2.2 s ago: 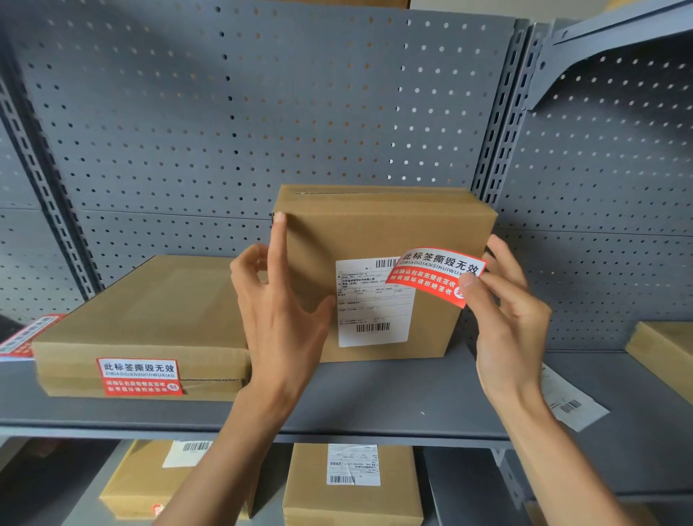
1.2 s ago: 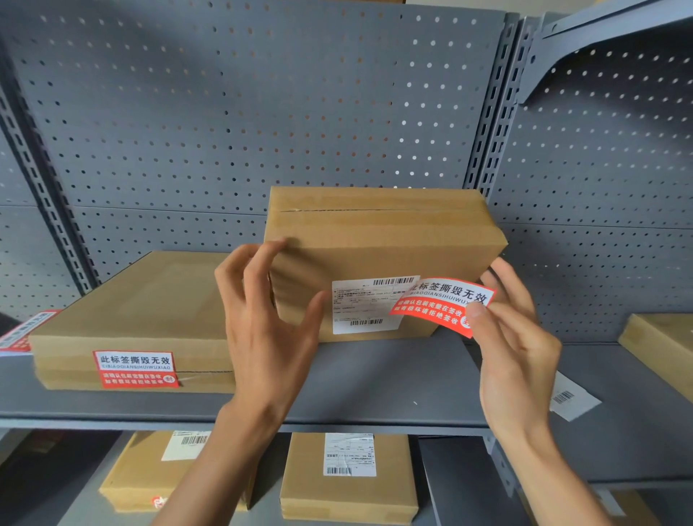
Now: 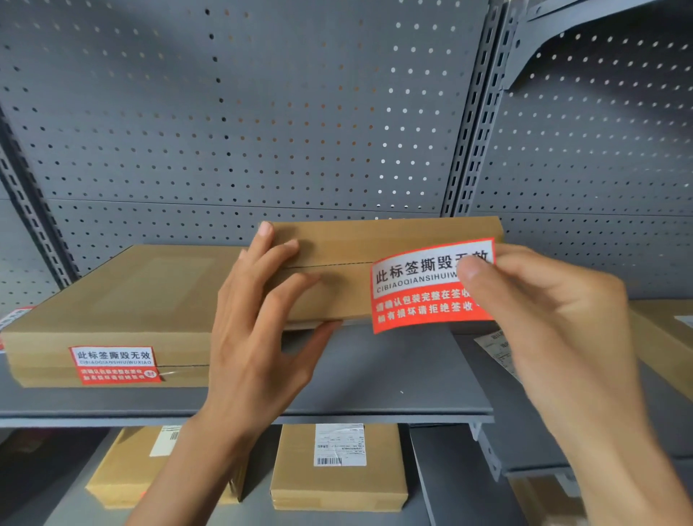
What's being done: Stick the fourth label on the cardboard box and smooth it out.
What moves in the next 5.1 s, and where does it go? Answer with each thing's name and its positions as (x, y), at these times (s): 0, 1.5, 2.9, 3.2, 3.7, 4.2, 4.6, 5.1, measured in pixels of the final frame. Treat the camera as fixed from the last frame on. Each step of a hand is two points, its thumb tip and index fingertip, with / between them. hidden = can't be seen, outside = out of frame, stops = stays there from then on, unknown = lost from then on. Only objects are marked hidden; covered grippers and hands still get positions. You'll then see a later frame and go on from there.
red and white seal label: (433, 285) (391, 270) (395, 274) (396, 276) (396, 277) (394, 273) (386, 265) (379, 263)
left hand: (330, 311)/(308, 274) (329, 313)/(334, 282) (329, 312)/(329, 283) (329, 311)/(342, 281) (329, 308)/(343, 282) (329, 305)/(343, 276) (323, 299)/(333, 265) (336, 304)/(341, 260)
right hand: (466, 264)/(448, 280) (419, 246)/(408, 270) (420, 260)/(415, 280) (417, 260)/(426, 278) (422, 276)/(440, 256) (369, 341)/(381, 275) (406, 300)/(411, 246) (403, 292)/(405, 251)

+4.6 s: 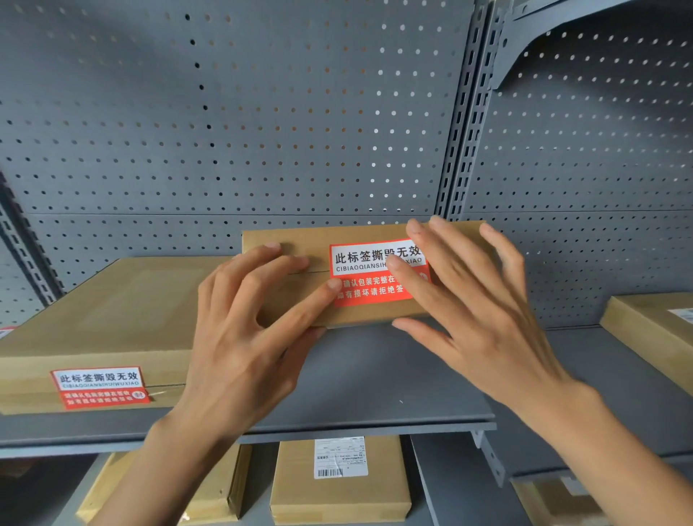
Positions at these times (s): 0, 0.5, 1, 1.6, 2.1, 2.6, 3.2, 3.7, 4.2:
brown cardboard box with white shipping label: (364, 277) (361, 273) (362, 278) (362, 280) (361, 281) (361, 281) (362, 284) (363, 293) (362, 307)
red and white seal label: (380, 272) (373, 270) (374, 277) (369, 281) (368, 282) (369, 282) (369, 285) (370, 295) (373, 312)
left hand: (316, 310)/(324, 275) (329, 314)/(333, 269) (329, 312)/(354, 284) (326, 315)/(345, 287) (326, 315)/(341, 286) (326, 317)/(341, 288) (330, 321)/(347, 297) (330, 325)/(347, 295) (331, 341)/(341, 296)
right hand: (402, 307)/(405, 252) (399, 299)/(399, 257) (415, 304)/(415, 267) (405, 317)/(402, 279) (418, 321)/(404, 285) (413, 315)/(397, 278) (405, 322)/(386, 289) (405, 324)/(383, 290) (441, 329)/(448, 277)

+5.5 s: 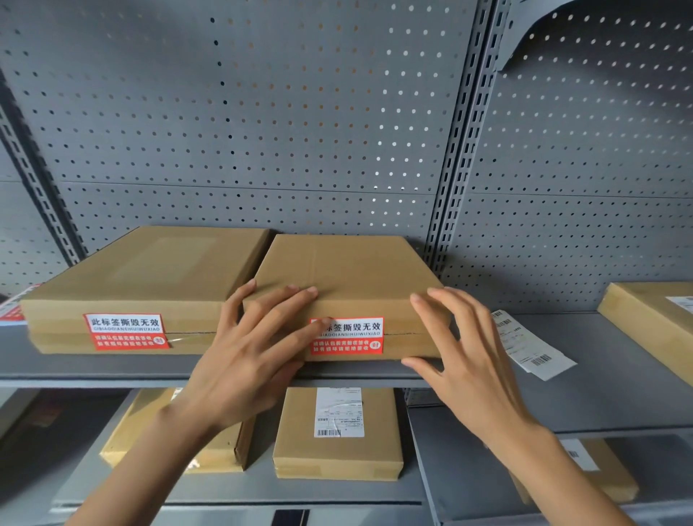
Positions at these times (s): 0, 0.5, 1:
brown cardboard box with white shipping label: (346, 293) (335, 294) (331, 293)

